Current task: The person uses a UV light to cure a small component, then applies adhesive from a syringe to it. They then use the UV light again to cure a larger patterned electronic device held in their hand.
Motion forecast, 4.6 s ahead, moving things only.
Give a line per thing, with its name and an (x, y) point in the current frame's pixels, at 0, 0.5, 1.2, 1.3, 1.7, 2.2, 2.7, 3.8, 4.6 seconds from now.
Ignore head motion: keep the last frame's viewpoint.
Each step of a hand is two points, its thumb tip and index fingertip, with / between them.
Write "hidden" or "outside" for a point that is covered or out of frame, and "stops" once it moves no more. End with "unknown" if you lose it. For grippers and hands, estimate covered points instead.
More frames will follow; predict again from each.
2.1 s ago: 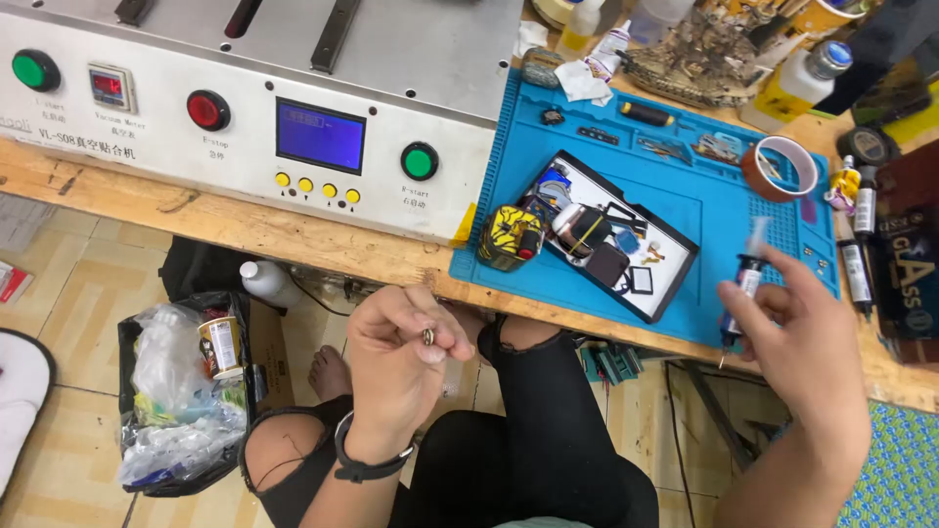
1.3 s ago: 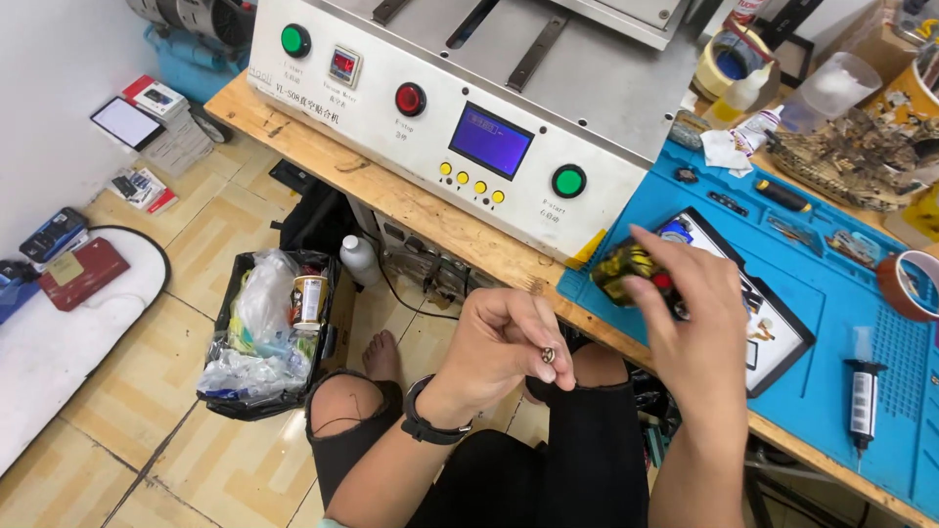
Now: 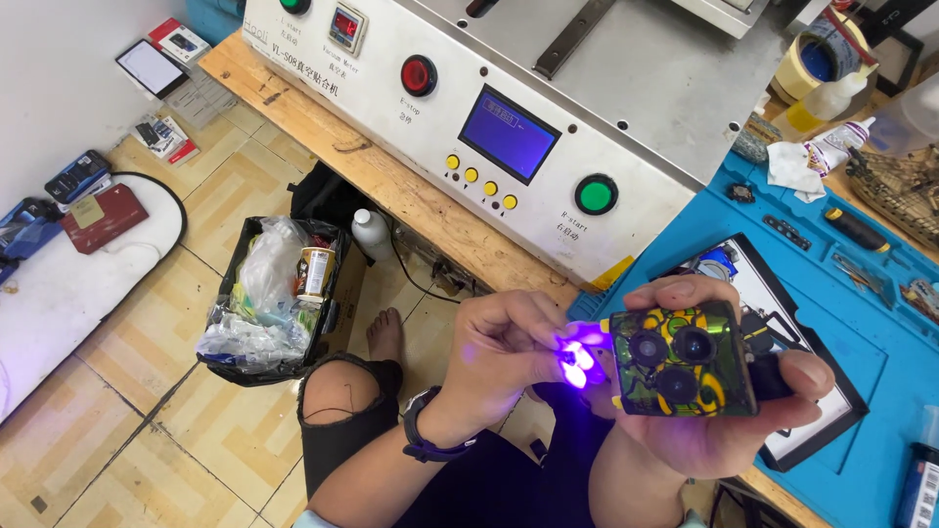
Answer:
yellow and black patterned UV lamp: (681, 362) (684, 372) (687, 377) (687, 377) (688, 376) (685, 381) (684, 377) (685, 378) (690, 392)
tiny round metal component: (572, 356) (564, 366) (565, 370) stops
left hand: (576, 370)/(555, 347) (564, 381)/(546, 357) (566, 382)/(549, 358) (565, 382)/(548, 358) (563, 384)/(547, 357) stops
right hand: (810, 415)/(800, 382) (811, 420)/(797, 386) (813, 419)/(793, 388) (812, 422)/(792, 391) (807, 421)/(790, 394) (804, 429)/(781, 407) (802, 426)/(781, 397) (804, 425)/(778, 400) (800, 430)/(785, 424)

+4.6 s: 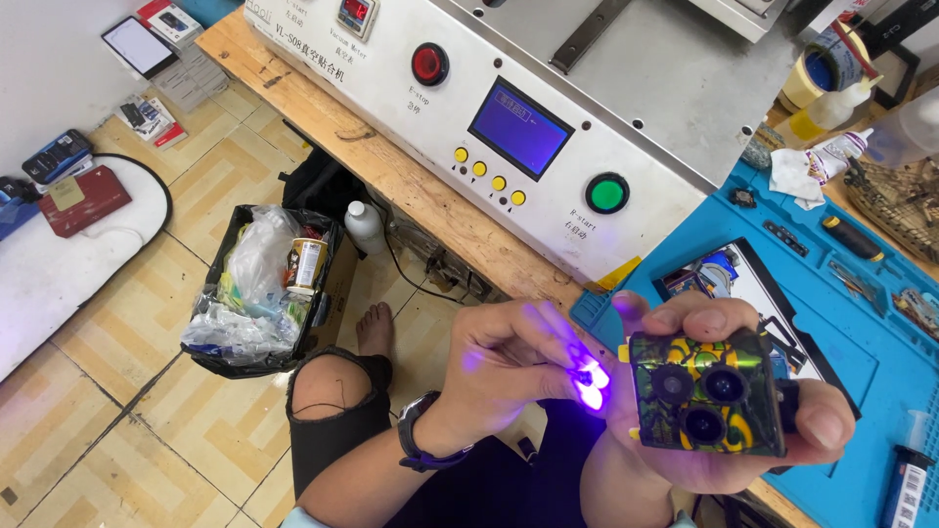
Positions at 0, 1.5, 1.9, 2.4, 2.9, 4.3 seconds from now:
right hand: (819, 435)/(809, 429) (826, 439)/(819, 443) (825, 436)/(811, 445) (822, 433)/(808, 439) (821, 442)/(810, 442) (826, 447)/(808, 468)

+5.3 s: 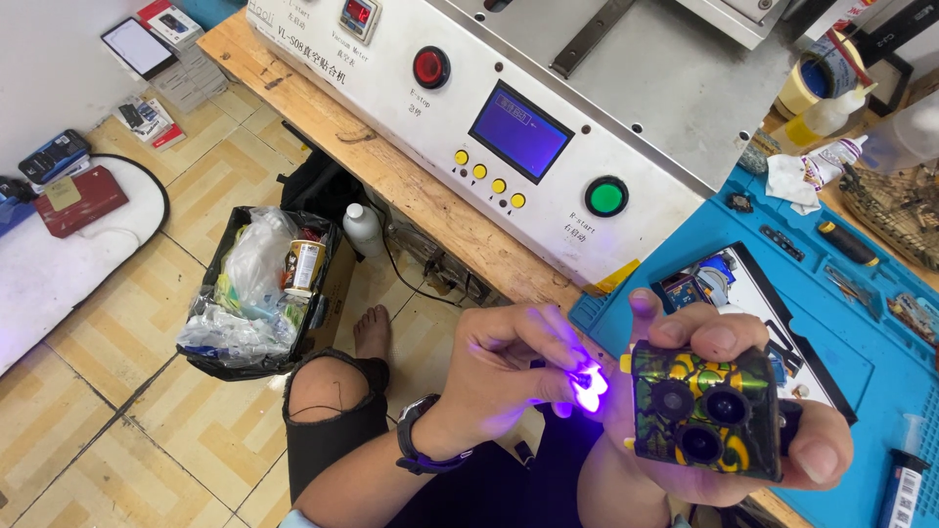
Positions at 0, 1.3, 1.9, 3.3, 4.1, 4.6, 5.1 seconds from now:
right hand: (742, 484)/(797, 465) (750, 480)/(790, 463) (801, 464)/(797, 472) (816, 461)/(792, 473) (746, 477)/(790, 463) (760, 466)/(786, 466) (751, 473)/(787, 469)

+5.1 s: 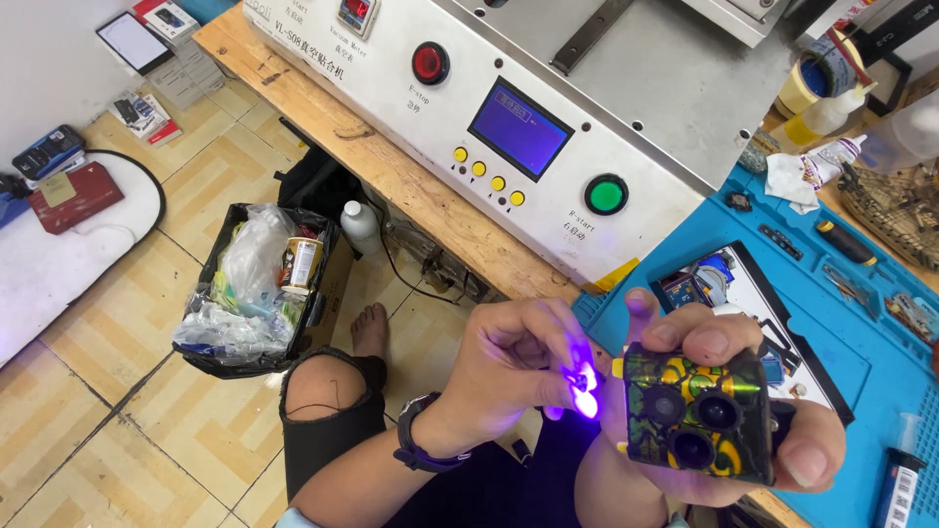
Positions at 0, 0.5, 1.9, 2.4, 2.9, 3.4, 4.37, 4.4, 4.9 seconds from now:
blue-labeled adhesive syringe: (901, 490) (901, 490) (901, 490) (901, 490) (901, 490) (901, 490) (901, 490) (901, 490) outside
yellow and black patterned UV lamp: (697, 412) (698, 418) (663, 309) stops
tiny round metal component: (580, 381) (582, 381) (583, 331) (592, 341) (602, 351) (612, 363) (591, 426) (597, 438) (555, 440)
left hand: (587, 400)/(573, 371) (591, 403)/(574, 370) (579, 335)/(593, 325) (599, 374)/(589, 358) (598, 374)/(602, 356) (606, 389)/(607, 355) (602, 448)/(598, 422) (603, 456)/(600, 429) (563, 456)/(560, 432)
right hand: (752, 472)/(789, 468) (768, 473)/(789, 476) (683, 355)/(701, 315) (618, 365)/(606, 358) (617, 372)/(611, 362) (635, 360)/(624, 355) outside outside outside

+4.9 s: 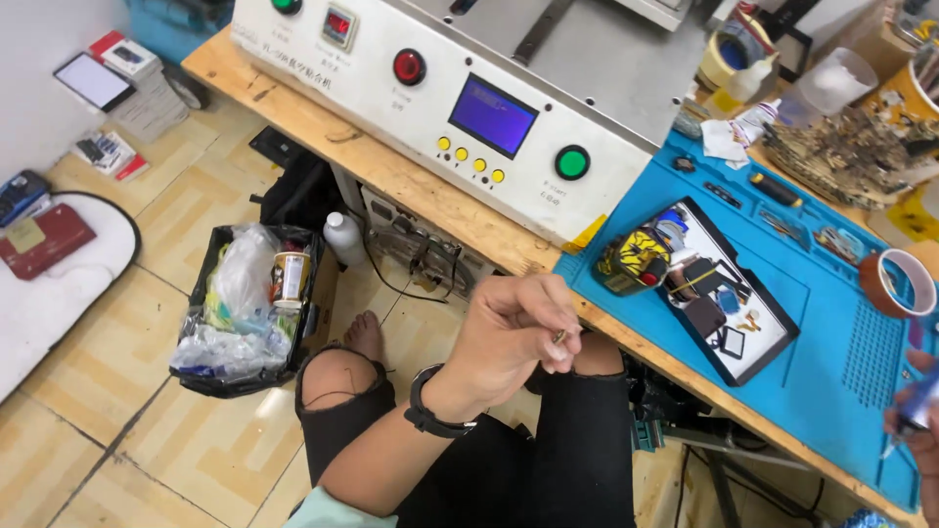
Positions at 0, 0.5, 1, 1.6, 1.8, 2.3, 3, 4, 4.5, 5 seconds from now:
blue-labeled adhesive syringe: (918, 402) (709, 252) (725, 319) (720, 322) (719, 321) (717, 317) (716, 312) stops
tiny round metal component: (560, 337) (550, 275) (573, 286) (576, 279) stops
left hand: (569, 347)/(563, 331) (553, 283)/(555, 269) (574, 293)/(573, 281) (578, 288)/(578, 269) (579, 289)/(580, 271) (584, 287)/(581, 269) (584, 291)/(581, 267) (580, 290)/(575, 265) stops
right hand: (920, 404)/(909, 353) (698, 252)/(826, 222) (724, 324)/(838, 328) (715, 325)/(832, 330) (711, 324)/(831, 328) (707, 317)/(832, 326) (702, 320)/(836, 330) (698, 318)/(839, 330) stops

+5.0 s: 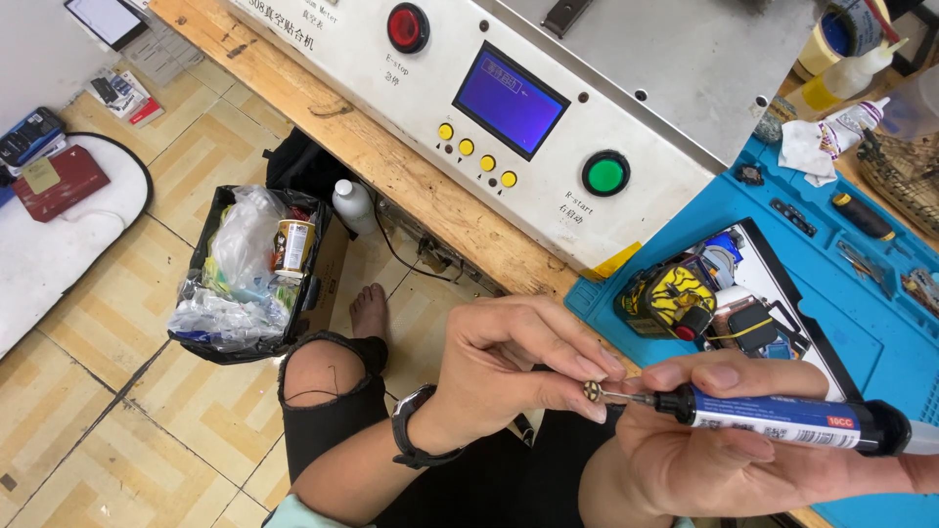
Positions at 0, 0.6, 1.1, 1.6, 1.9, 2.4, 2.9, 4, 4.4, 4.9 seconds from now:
right hand: (754, 432)/outside (752, 428)/outside (749, 426)/outside (748, 424)/outside (748, 424)/outside (746, 419)/outside (744, 417)/outside (740, 413)/outside (735, 410)/outside (734, 406)/outside

